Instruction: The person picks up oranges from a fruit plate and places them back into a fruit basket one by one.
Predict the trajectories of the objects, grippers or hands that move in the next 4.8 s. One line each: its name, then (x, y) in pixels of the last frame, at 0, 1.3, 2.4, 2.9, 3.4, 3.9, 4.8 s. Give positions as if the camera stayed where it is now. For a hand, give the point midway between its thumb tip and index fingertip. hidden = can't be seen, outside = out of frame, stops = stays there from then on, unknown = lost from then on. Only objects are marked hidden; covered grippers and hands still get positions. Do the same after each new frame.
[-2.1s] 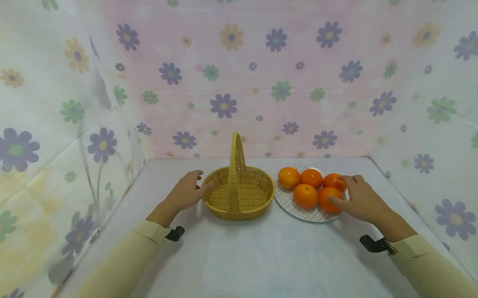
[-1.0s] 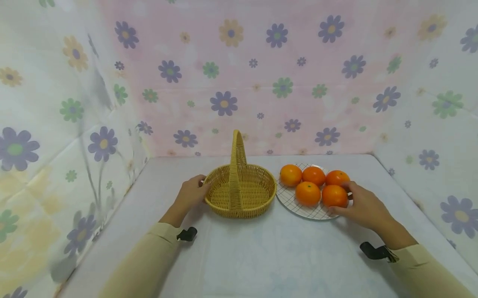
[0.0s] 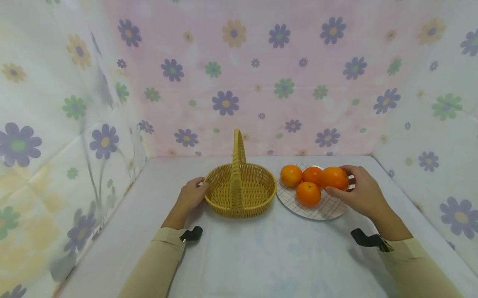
orange: (334, 180) (292, 161) (256, 185) (253, 190) (252, 193) stops
right hand: (328, 178) (286, 157) (250, 183) (247, 189) stops

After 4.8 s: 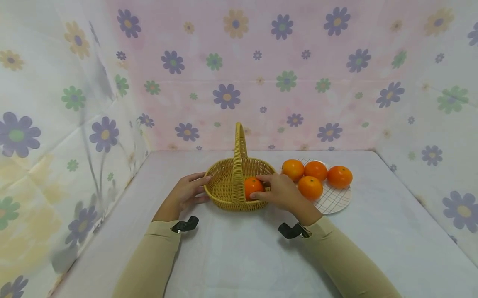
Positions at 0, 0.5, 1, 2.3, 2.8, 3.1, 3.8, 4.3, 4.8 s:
right hand: (248, 187) (248, 188) (248, 188) (277, 165) (296, 157) (306, 155) (325, 159) (332, 164) (334, 170)

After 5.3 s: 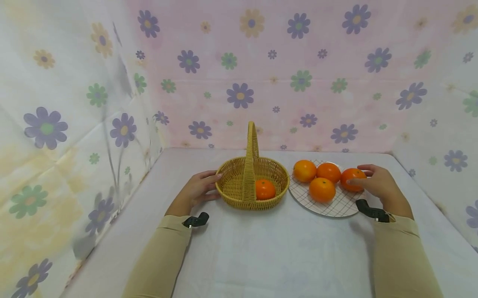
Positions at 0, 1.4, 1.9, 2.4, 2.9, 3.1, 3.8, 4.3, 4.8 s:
orange: (353, 180) (355, 169) (348, 162) (336, 157) (321, 158) (314, 160) (294, 169) (287, 171) (278, 174)
right hand: (349, 175) (349, 163) (341, 155) (329, 150) (314, 152) (307, 154) (286, 165) (278, 167) (270, 172)

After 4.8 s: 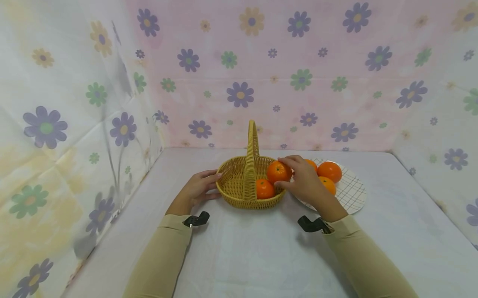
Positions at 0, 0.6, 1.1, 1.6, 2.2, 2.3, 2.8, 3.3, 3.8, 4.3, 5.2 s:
orange: (279, 173) (278, 175) (275, 180) (270, 183) (269, 185) stops
right hand: (271, 172) (269, 173) (267, 178) (264, 181) (262, 183) (262, 183) (262, 184) (261, 184) (262, 184) (263, 182) (280, 166)

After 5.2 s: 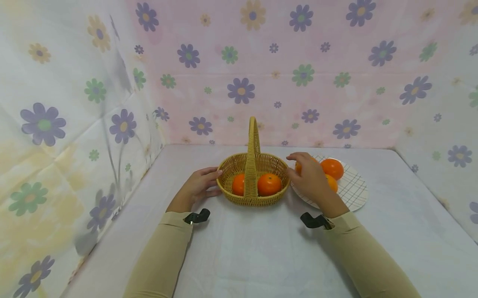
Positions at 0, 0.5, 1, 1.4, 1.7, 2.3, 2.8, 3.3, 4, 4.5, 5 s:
yellowish orange: (305, 167) (305, 167) (306, 167) (307, 168) (307, 168) (306, 167) (304, 165) (301, 162) (297, 160) (290, 161) (283, 164)
right hand: (281, 164) (293, 164) (296, 167) (298, 169) (299, 169) (300, 167) (299, 165) (298, 162) (293, 159) (287, 160) (279, 163)

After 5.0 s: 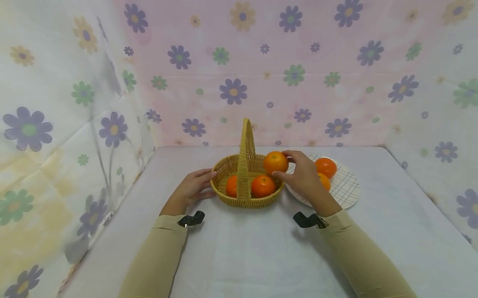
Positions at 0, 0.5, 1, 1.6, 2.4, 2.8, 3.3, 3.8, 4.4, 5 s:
yellowish orange: (276, 164) (272, 167) (272, 169) (262, 171) (234, 169) stops
right hand: (273, 163) (269, 166) (268, 167) (270, 169) (271, 169) (272, 168) (278, 164) (289, 159) (305, 154) (319, 154)

